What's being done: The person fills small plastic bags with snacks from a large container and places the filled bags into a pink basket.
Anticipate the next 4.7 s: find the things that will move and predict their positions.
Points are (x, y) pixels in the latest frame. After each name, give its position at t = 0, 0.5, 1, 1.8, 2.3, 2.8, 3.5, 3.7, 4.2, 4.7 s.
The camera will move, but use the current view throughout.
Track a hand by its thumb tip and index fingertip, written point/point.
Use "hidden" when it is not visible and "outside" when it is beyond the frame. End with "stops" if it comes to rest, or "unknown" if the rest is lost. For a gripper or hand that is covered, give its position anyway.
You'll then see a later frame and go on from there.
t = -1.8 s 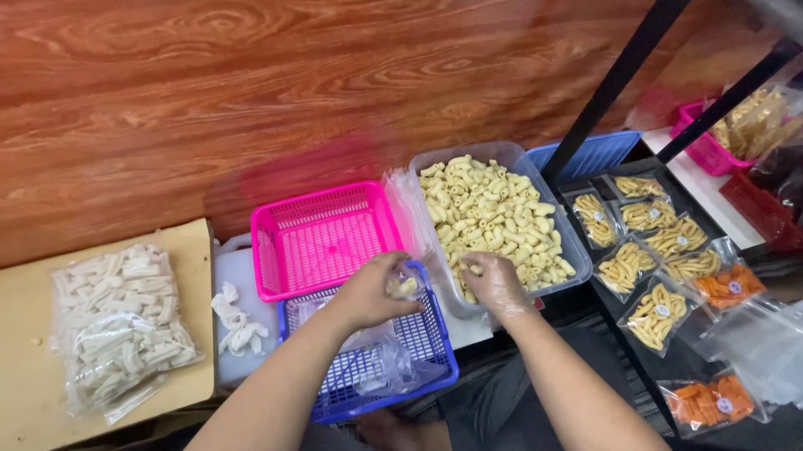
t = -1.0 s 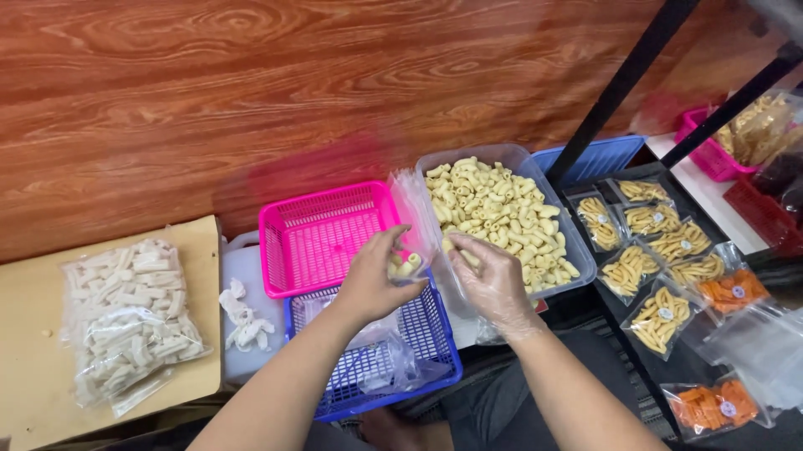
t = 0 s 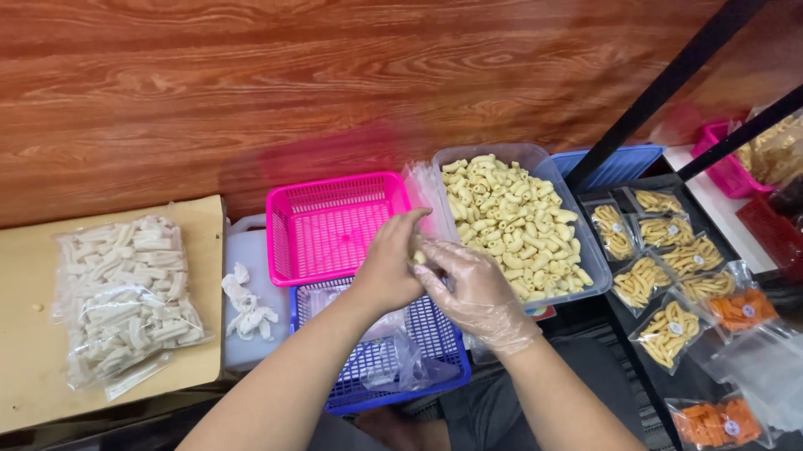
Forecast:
small clear zip bag of yellow snacks: (415, 259) (390, 284) (394, 269) (385, 268) (397, 272) (405, 256) (374, 240) (378, 240) (396, 238) (388, 251)
left hand: (440, 281)/(431, 212) (423, 240)/(434, 230) (408, 218)/(416, 218) (391, 206)/(400, 205) (406, 207)/(420, 221) (403, 196)/(417, 202) (360, 178)/(372, 173) (367, 173)/(379, 170) (383, 171)/(392, 170) (393, 213)/(392, 208)
right hand: (413, 271)/(412, 247) (439, 258)/(422, 250) (430, 247)/(422, 235) (415, 265)/(414, 237) (430, 258)/(422, 249) (437, 250)/(432, 230) (387, 222)/(386, 206) (399, 219)/(395, 204) (414, 211)/(402, 208) (407, 216)/(394, 207)

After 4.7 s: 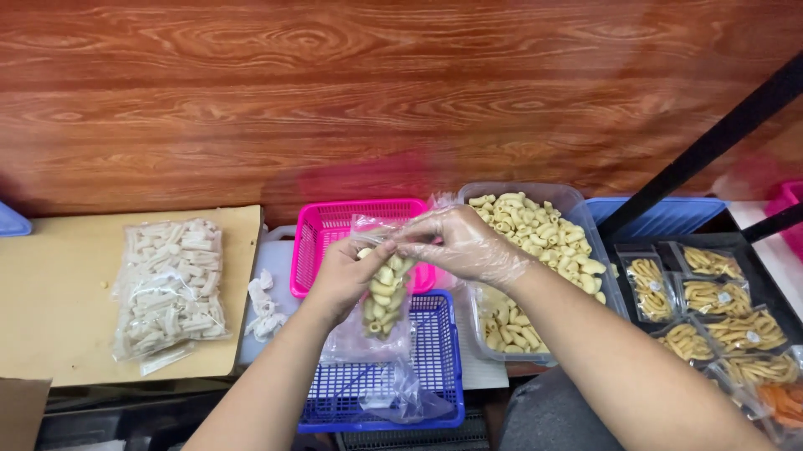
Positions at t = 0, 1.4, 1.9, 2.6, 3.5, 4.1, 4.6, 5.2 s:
small clear zip bag of yellow snacks: (385, 287) (376, 282) (382, 280) (381, 269) (381, 268) (375, 270) (398, 244) (401, 239)
left hand: (397, 250)/(399, 244) (397, 230)/(397, 229) (398, 225)/(398, 225) (381, 214)/(381, 212) (386, 219)/(386, 218) (382, 221)/(382, 220) (373, 216)/(383, 210) (375, 221)/(371, 217)
right hand: (405, 257)/(394, 247) (407, 255)/(403, 255) (408, 247)/(404, 240) (407, 226)/(405, 220) (399, 230)/(395, 222) (395, 232)/(389, 230) (409, 203)/(405, 198) (414, 202)/(410, 199)

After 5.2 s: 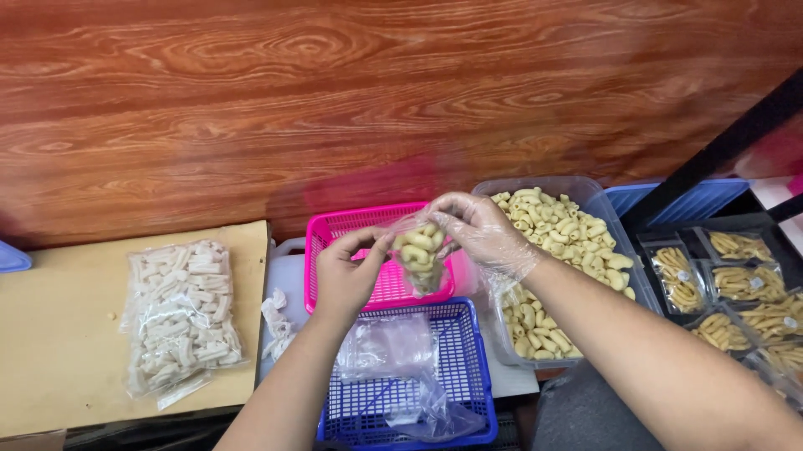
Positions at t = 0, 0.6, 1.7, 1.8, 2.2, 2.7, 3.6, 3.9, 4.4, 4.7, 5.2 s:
small clear zip bag of yellow snacks: (419, 252) (420, 255) (377, 269) (376, 273) (377, 276) (381, 279) (354, 255) (347, 239) (326, 228) (324, 219) (324, 217)
left hand: (390, 235)/(385, 231) (388, 236)/(387, 234) (375, 241)/(378, 240) (374, 242)/(377, 239) (371, 235)/(378, 245) (380, 240)/(387, 250) (332, 221)/(349, 233) (362, 283)/(335, 271) (355, 314)/(333, 290) stops
right hand: (430, 211)/(424, 208) (432, 209)/(425, 207) (389, 243)/(389, 234) (390, 243)/(390, 236) (398, 256)/(397, 256) (410, 256)/(407, 253) (374, 200)/(379, 218) (370, 203)/(368, 215) (345, 197)/(345, 201) (345, 195)/(346, 190) (343, 192)/(346, 193)

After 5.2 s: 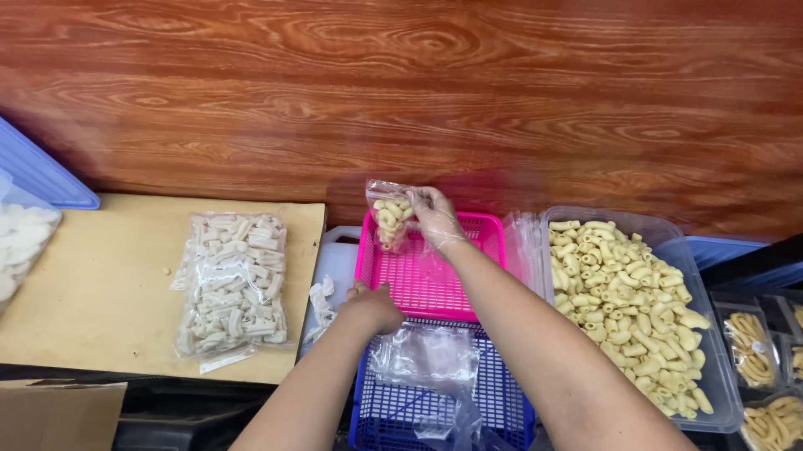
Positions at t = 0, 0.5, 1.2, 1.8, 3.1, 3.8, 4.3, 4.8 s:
small clear zip bag: hidden hidden hidden hidden hidden hidden (522, 249) (474, 289)
left hand: (404, 318)/(384, 286) (412, 316)/(385, 284) (416, 312)/(386, 285) (421, 313)/(388, 283) (408, 308)/(377, 294) (417, 313)/(386, 299) (438, 287)/(399, 266) (513, 297)/(455, 233)
right hand: (408, 190)/(409, 191) (407, 200)/(405, 196) (413, 188)/(411, 188) (406, 193)/(411, 190) (520, 250)/(514, 247) (514, 255)/(519, 257) (542, 238)/(546, 243) (489, 337)/(492, 328)

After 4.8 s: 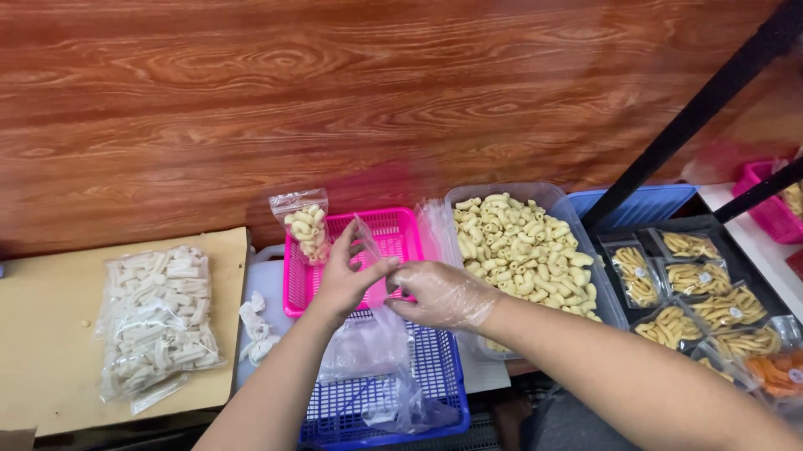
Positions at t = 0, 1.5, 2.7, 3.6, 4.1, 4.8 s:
small clear zip bag: (373, 266) (397, 295) (409, 276) (407, 278) (414, 284) (432, 287)
pinch of yellow macaroni-shaped snacks: hidden hidden hidden (473, 263) (497, 260) (453, 276)
left hand: (401, 263)/(354, 223) (422, 319)/(418, 268) (432, 311)/(419, 245) (425, 311)/(412, 252) (429, 317)/(420, 256) (454, 325)/(440, 255)
right hand: (392, 305)/(395, 297) (412, 313)/(388, 303) (446, 245)/(440, 232) (477, 278)/(462, 263) (497, 274)/(485, 264) (453, 277)/(441, 259)

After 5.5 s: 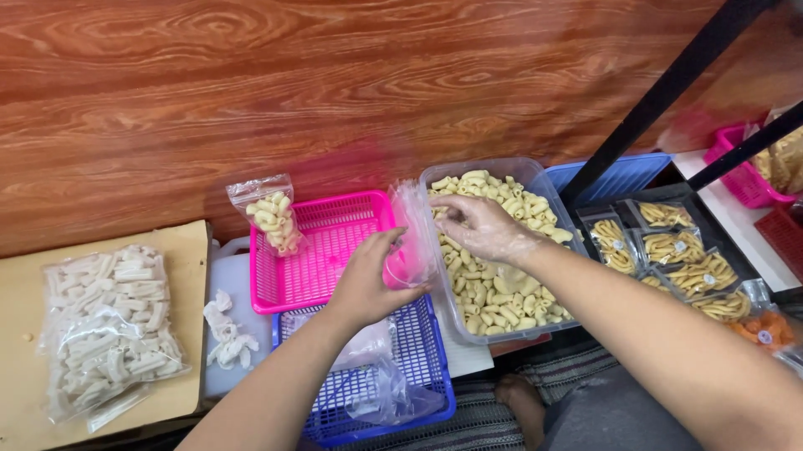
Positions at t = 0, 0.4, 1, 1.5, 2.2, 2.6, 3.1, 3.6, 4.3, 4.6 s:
pinch of yellow macaroni-shaped snacks: hidden hidden hidden (458, 261) (423, 237) hidden hidden hidden hidden hidden
right hand: (438, 226)/(427, 204) (465, 276)/(452, 258) (458, 280)/(445, 273) (465, 271)/(455, 266) (422, 250)/(415, 229) (440, 230)/(435, 215) (475, 288)/(460, 275) (465, 254)/(453, 252) (431, 223)/(426, 213) (469, 273)/(446, 241)

